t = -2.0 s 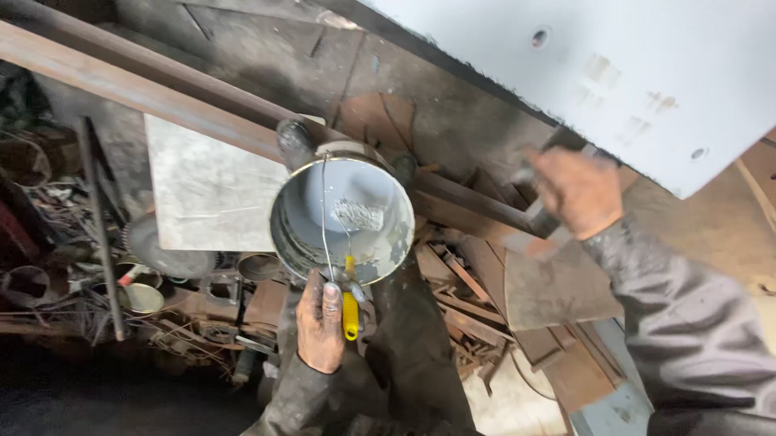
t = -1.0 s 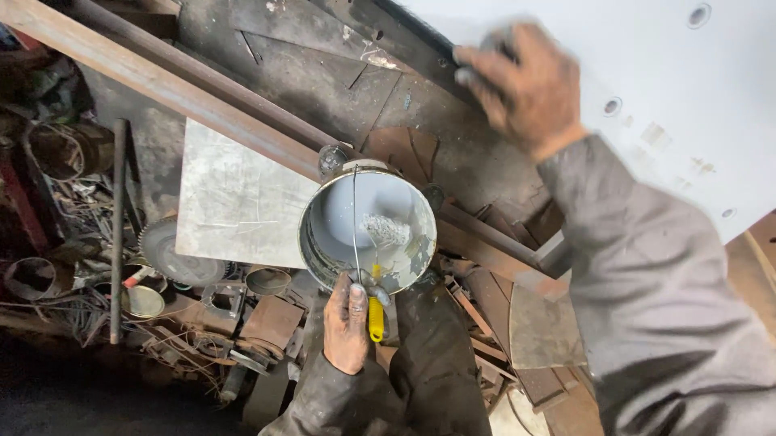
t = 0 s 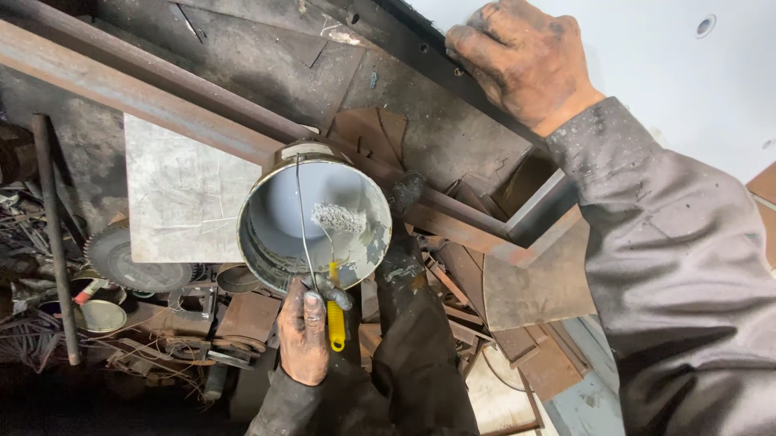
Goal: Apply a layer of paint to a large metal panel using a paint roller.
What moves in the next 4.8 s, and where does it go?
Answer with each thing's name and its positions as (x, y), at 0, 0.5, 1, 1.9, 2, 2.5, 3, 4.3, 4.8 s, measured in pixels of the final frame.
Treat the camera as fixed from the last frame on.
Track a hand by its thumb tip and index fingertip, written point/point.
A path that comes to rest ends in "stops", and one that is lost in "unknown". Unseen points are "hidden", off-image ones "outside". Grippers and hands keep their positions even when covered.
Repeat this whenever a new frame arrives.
metal paint can with wire handle: (315, 222) (294, 228) (246, 215) (255, 212) (254, 214) (241, 208) (256, 206) (270, 211) (250, 220)
small paint roller with yellow handle: (333, 268) (311, 272) (265, 263) (267, 261) (267, 261) (256, 257) (268, 257) (282, 260) (260, 269)
small paint-stained gray scraping piece: (478, 24) (546, 82) (497, 70) (541, 91) (521, 88) (476, 57) (549, 87) (515, 54) (519, 89)
left hand: (314, 294)/(324, 285) (280, 304)/(290, 283) (222, 296)/(230, 276) (218, 289)/(241, 275) (220, 289)/(241, 272) (203, 282)/(233, 274) (216, 280)/(243, 271) (234, 283)/(260, 276) (211, 298)/(249, 293)
right hand: (471, 55)/(462, 46) (520, 110)/(520, 101) (468, 75)/(485, 58) (530, 85)/(541, 81) (497, 98)/(516, 73) (477, 68)/(484, 49) (531, 78)/(552, 69) (489, 78)/(488, 62) (506, 107)/(525, 77)

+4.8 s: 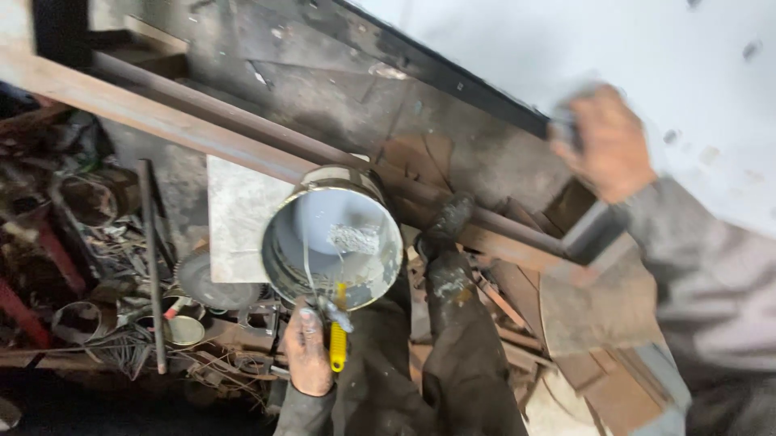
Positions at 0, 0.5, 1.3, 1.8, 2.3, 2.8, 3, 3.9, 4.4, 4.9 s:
metal paint can with wire handle: (332, 247) (303, 264) (293, 275) (280, 287) (119, 242) outside outside outside outside outside
small paint roller with yellow handle: (341, 288) (316, 303) (304, 309) (286, 319) (147, 276) outside outside outside outside outside
small paint-stained gray scraping piece: (566, 125) (506, 200) (494, 225) (496, 229) (288, 87) outside outside outside outside outside
left hand: (306, 312)/(332, 309) (280, 318)/(313, 320) (277, 319)/(308, 319) (247, 328)/(285, 324) (93, 320)/(135, 300) outside outside outside outside outside
right hand: (554, 140)/(570, 115) (495, 210)/(509, 201) (482, 233)/(499, 221) (488, 230)/(495, 217) (270, 122)/(218, 102) outside outside outside outside outside

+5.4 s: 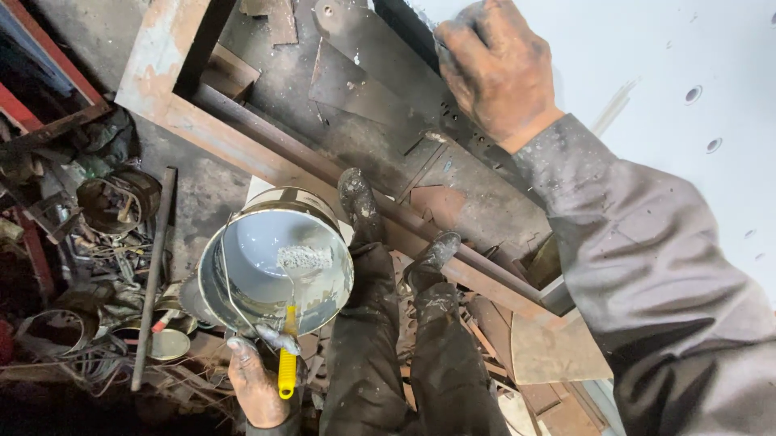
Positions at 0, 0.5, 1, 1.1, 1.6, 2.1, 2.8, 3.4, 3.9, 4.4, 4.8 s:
metal paint can with wire handle: (275, 269) (285, 272) (295, 270) (304, 273) (364, 283) (433, 288) (471, 282) (526, 300) (584, 307) (605, 323) (642, 353)
small paint roller with yellow handle: (291, 310) (294, 316) (306, 312) (313, 313) (359, 324) (432, 327) (464, 319) (520, 329) (578, 335) (577, 323) (550, 320)
small paint-stained gray scraping piece: (458, 27) (503, 79) (467, 204) (474, 217) hidden hidden hidden hidden hidden hidden hidden
left hand: (233, 346)/(264, 332) (231, 351)/(271, 340) (250, 342)/(280, 336) (266, 341)/(287, 334) (325, 346)/(335, 332) (403, 345)/(411, 343) (453, 331)/(446, 340) (518, 340)/(508, 335) (585, 350)/(572, 341) (610, 376)/(590, 360) (661, 401)/(640, 380)
right hand: (451, 51)/(447, 37) (493, 94)/(507, 63) (472, 212)/(473, 199) (479, 226)/(480, 213) (511, 191)/(530, 151) (508, 271)/(503, 249) (611, 277)/(618, 262) (645, 278)/(680, 260) (587, 391)/(590, 359) (585, 364)/(581, 343) (559, 349)/(548, 326)

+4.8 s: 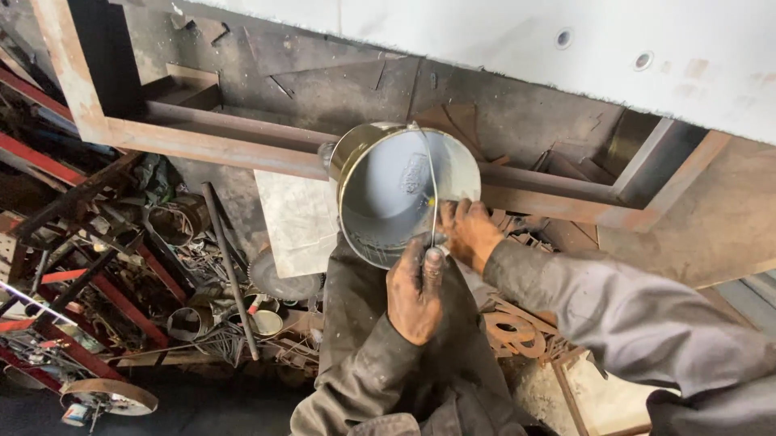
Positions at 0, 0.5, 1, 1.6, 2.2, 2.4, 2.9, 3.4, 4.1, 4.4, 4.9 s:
metal paint can with wire handle: (406, 194) (403, 210) (429, 206) (398, 195) (470, 201) (504, 221) (581, 223) (621, 230) (599, 235) (587, 236) (585, 235)
small paint roller with yellow handle: (432, 202) (398, 208) (434, 230) (458, 247) (506, 253) (532, 258) (596, 276) (648, 308) (750, 255) outside outside
left hand: (436, 251)/(435, 234) (419, 266)/(426, 256) (443, 263)/(447, 256) (424, 271)/(424, 270) (457, 263)/(471, 262) (491, 287)/(507, 277) (550, 285)/(540, 256) (590, 296)/(584, 267) (573, 293)/(578, 288) (555, 283)/(563, 281) (551, 294)/(559, 287)
right hand: (452, 234)/(435, 211) (446, 242)/(421, 210) (463, 270)/(455, 252) (465, 281)/(484, 273) (519, 289)/(526, 268) (555, 289)/(558, 264) (613, 311)/(615, 290) (652, 340)/(664, 318) unknown

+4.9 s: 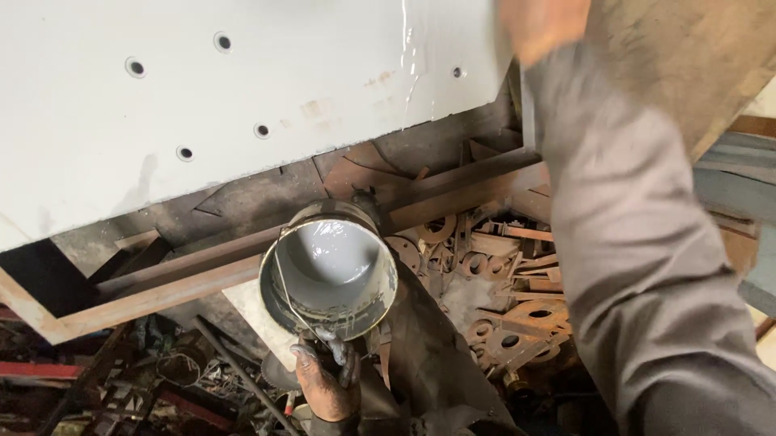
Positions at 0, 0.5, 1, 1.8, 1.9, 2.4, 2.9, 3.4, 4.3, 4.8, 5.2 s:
metal paint can with wire handle: (327, 275) (310, 283) (296, 283) (286, 285) (283, 288) (283, 296) (288, 287) (262, 300) (248, 316) (242, 316) (241, 319)
small paint roller with yellow handle: (495, 100) (478, 24) (481, 184) (448, 152) (422, 51) (474, 151) (478, 60) outside (260, 132) (467, 97) (327, 72)
left hand: (294, 352)/(323, 335) (277, 350)/(308, 336) (261, 352)/(295, 336) (254, 349)/(285, 336) (254, 354)/(283, 338) (250, 361)/(284, 343) (257, 360)/(286, 339) (232, 368)/(263, 357) (228, 378)/(256, 363) stops
right hand: (520, 5)/outside (490, 58)/(492, 34) (493, 218)/(483, 184) (467, 180)/(452, 151) (448, 85)/(436, 59) (490, 172)/(476, 137) unknown

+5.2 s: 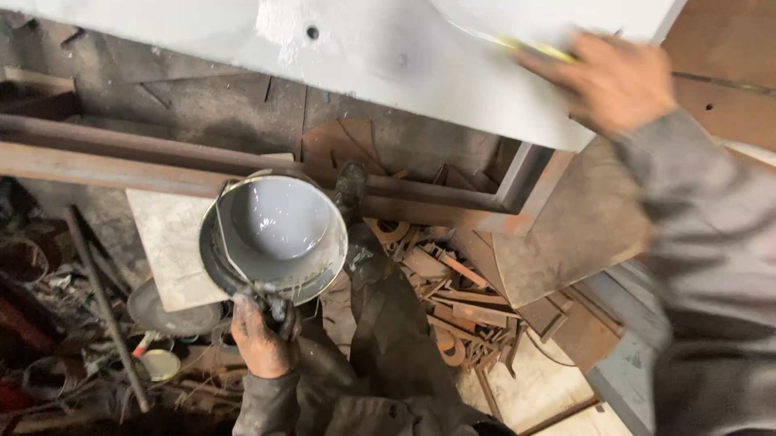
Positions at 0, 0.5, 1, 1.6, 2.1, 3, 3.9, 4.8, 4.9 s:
metal paint can with wire handle: (274, 239) (276, 233) (275, 235) (303, 229) (311, 224) (294, 222) (255, 219) (252, 222) (261, 224)
small paint roller with yellow handle: (509, 44) (406, 10) (625, 160) (642, 164) (648, 188) (334, 238) (320, 242) (368, 253) (377, 251)
left hand: (238, 297)/(265, 291) (239, 292)/(269, 290) (235, 294)/(269, 290) (258, 283)/(286, 285) (267, 278)/(292, 281) (304, 288)/(309, 275) (275, 292)/(281, 271) (204, 308)/(237, 269) (216, 307)/(250, 270)
right hand: (563, 81)/(520, 50) (482, 57)/(430, 21) (657, 195)/(631, 168) (672, 202)/(649, 173) (669, 226)/(661, 205) (380, 260)/(343, 241) (340, 251)/(345, 239) (403, 284)/(388, 256) (410, 282)/(392, 251)

